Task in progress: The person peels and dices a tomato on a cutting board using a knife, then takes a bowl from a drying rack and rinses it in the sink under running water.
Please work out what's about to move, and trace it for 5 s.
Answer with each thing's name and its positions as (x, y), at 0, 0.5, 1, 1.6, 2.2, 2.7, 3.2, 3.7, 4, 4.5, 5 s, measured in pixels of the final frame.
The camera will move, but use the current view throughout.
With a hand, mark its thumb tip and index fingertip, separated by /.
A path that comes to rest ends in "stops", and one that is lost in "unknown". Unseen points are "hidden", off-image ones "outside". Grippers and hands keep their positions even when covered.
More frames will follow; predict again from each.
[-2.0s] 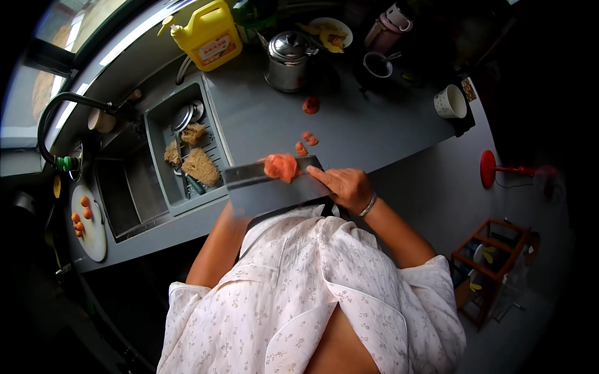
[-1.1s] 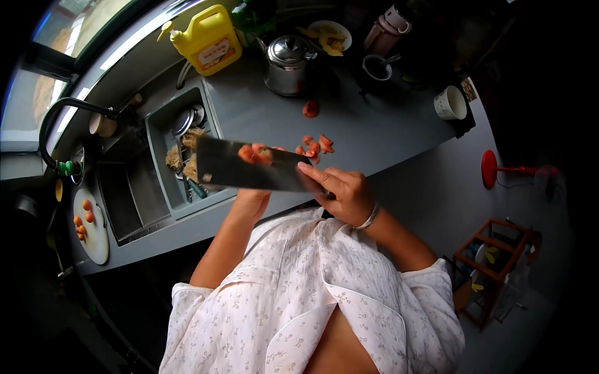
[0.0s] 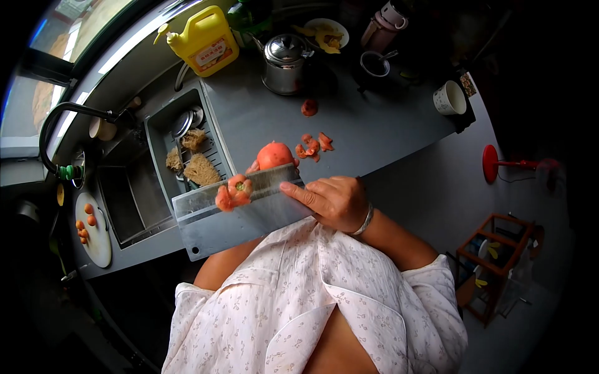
steel cleaver: (243, 211) (247, 205) (242, 202) (253, 199) (272, 137) (245, 214) (247, 215) (253, 208) (254, 215) (300, 133) (241, 226)
large red tomato: (274, 157) (272, 154) (271, 151) (266, 154) (267, 174) (270, 161) (271, 161) (271, 163) (266, 165) (276, 175) (281, 165)
left hand: (247, 162)/(279, 157) (225, 182)/(244, 176) (237, 172)/(249, 168) (232, 169)/(257, 163) (245, 181)/(273, 156) (221, 185)/(244, 176) (229, 176)/(265, 164) (228, 175)/(272, 163) (242, 178)/(279, 167) (266, 182)/(279, 152) (261, 178)/(270, 158)
right hand: (304, 198)/(287, 184) (307, 192)/(290, 178) (304, 195)/(289, 177) (314, 185)/(297, 173) (323, 172)/(314, 148) (304, 200)/(287, 186) (304, 201)/(287, 187) (311, 194)/(294, 180) (311, 195)/(296, 181) (327, 170)/(320, 147) (303, 206)/(283, 194)

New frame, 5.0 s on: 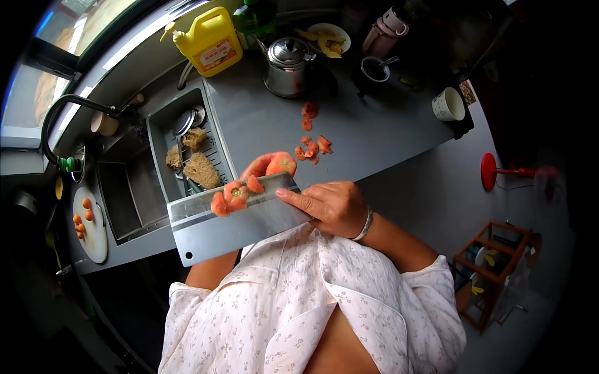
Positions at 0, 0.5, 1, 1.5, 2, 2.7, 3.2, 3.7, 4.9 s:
steel cleaver: (240, 218) (257, 180) (282, 138) (272, 154) (272, 154) (236, 154) (130, 237) (98, 290) (65, 252)
large red tomato: (280, 165) (268, 165) (253, 164) (266, 166) (258, 158) (226, 164) (120, 277) (104, 305) (94, 242)
left hand: (260, 177)/(270, 158) (245, 167)/(261, 161) (249, 178)/(257, 149) (261, 177)/(269, 152) (253, 169)/(260, 146) (219, 183)/(227, 150) (131, 281)/(113, 269) (111, 307)/(99, 300) (95, 246)/(90, 240)
right hand: (301, 204)/(282, 191) (313, 182)/(298, 165) (311, 176)/(311, 152) (302, 159)/(293, 136) (308, 151)/(299, 145) (294, 181)/(287, 152) (185, 247)/(181, 219) (133, 289)/(125, 271) (88, 258)/(92, 249)

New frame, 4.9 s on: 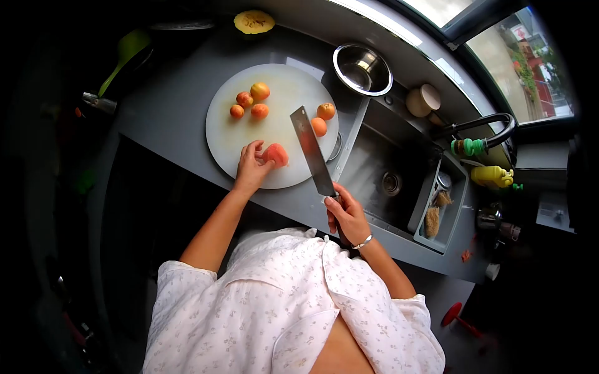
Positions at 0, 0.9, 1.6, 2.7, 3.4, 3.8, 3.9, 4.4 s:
steel cleaver: (312, 150) (268, 147) (287, 137) (224, 169) (296, 137) (295, 148) (293, 151) (295, 156)
large red tomato: (275, 155) (276, 155) (263, 159) (259, 162) (262, 170) stops
left hand: (273, 162)/(264, 141) (275, 157)/(266, 153) (257, 166)/(265, 151) (244, 167)/(257, 164) (251, 173)/(268, 167) (250, 175)/(267, 171) (250, 174)/(267, 170) (256, 174)/(270, 167)
right hand: (326, 199)/(325, 186) (290, 195)/(297, 187) (302, 187)/(299, 182) (278, 221)/(271, 190) (306, 193)/(304, 196) (309, 194)/(309, 204) (309, 195)/(310, 207) (308, 195)/(309, 212)

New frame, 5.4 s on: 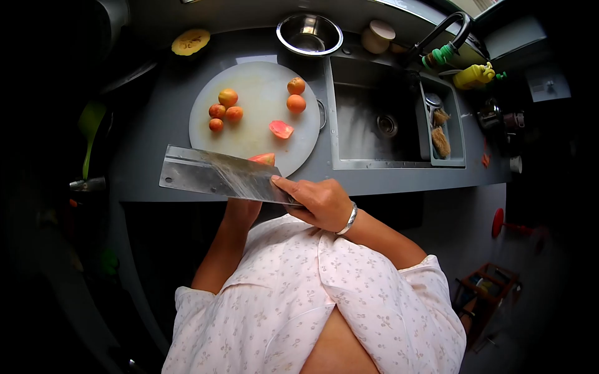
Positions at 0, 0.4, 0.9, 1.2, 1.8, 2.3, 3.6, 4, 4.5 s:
steel cleaver: (225, 175) (224, 177) (228, 174) (233, 161) (246, 141) (300, 96) (509, 143) (510, 138) (384, 122)
large red tomato: (263, 160) (259, 160) (259, 158) (262, 158) (262, 160) (260, 166) (341, 128) (317, 138) (253, 154)
left hand: (251, 168)/(264, 157) (238, 173)/(255, 157) (244, 171)/(257, 153) (255, 171)/(261, 153) (266, 171)/(269, 154) (267, 180)/(258, 151) (343, 129)/(335, 122) (318, 138)/(309, 127) (256, 158)/(243, 150)
right hand: (291, 207)/(278, 178) (294, 206)/(277, 178) (295, 205)/(280, 179) (294, 203)/(282, 175) (295, 197)/(289, 167) (299, 165)/(307, 142) (496, 160)/(503, 157) (493, 154)/(499, 154) (392, 177)/(397, 160)

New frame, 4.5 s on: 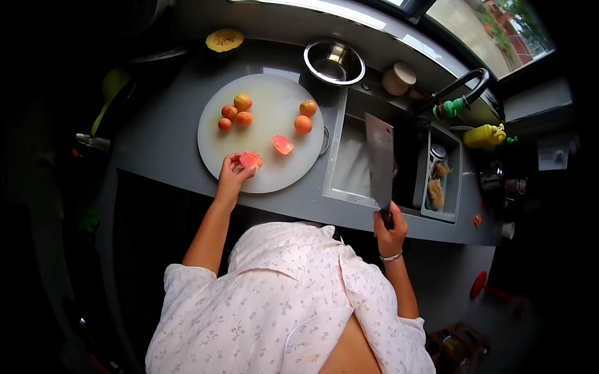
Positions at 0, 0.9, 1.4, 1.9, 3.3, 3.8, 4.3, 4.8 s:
steel cleaver: (380, 161) (259, 156) (268, 154) (270, 148) (255, 158) (260, 165) (265, 153) (254, 159)
large red tomato: (251, 161) (251, 156) (258, 154) (264, 152) (255, 157) (256, 159) (252, 161) (250, 162)
left hand: (253, 165)/(244, 154) (255, 160)/(245, 156) (253, 159)/(249, 154) (260, 155)/(254, 150) (253, 156)/(247, 155) (254, 157)/(248, 158) (249, 163)/(247, 160) (247, 163)/(244, 159)
right hand: (376, 215)/(384, 200) (277, 200)/(282, 187) (282, 197)/(288, 186) (286, 196)/(291, 182) (275, 204)/(278, 187) (282, 208)/(287, 197) (282, 194)/(286, 184) (275, 203)/(279, 193)

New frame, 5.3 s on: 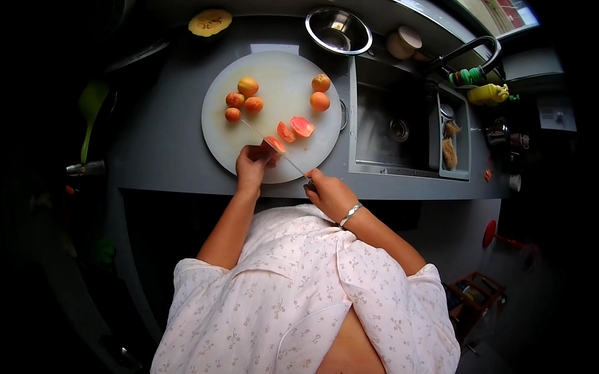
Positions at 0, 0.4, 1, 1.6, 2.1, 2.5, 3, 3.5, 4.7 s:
steel cleaver: (276, 150) (278, 135) (275, 148) (273, 134) (266, 148) (261, 148) (259, 142) (306, 123) (267, 152)
large red tomato: (271, 149) (267, 153) (267, 151) (264, 155) (263, 156) (260, 158) (265, 155) (269, 155) hidden
left hand: (269, 150)/(265, 148) (265, 154)/(262, 150) (264, 155)/(261, 152) (263, 159)/(259, 155) (264, 155)/(259, 156) (264, 155)/(259, 155) (262, 158)/(258, 155) (266, 156)/(269, 145) (290, 147)/(277, 155)
right hand: (306, 190)/(309, 179) (304, 176)/(309, 166) (304, 189)/(307, 181) (297, 175)/(301, 167) (294, 189)/(299, 182) (288, 185)/(294, 178) (291, 184)/(294, 172) (324, 177)/(327, 171) (294, 182)/(296, 171)

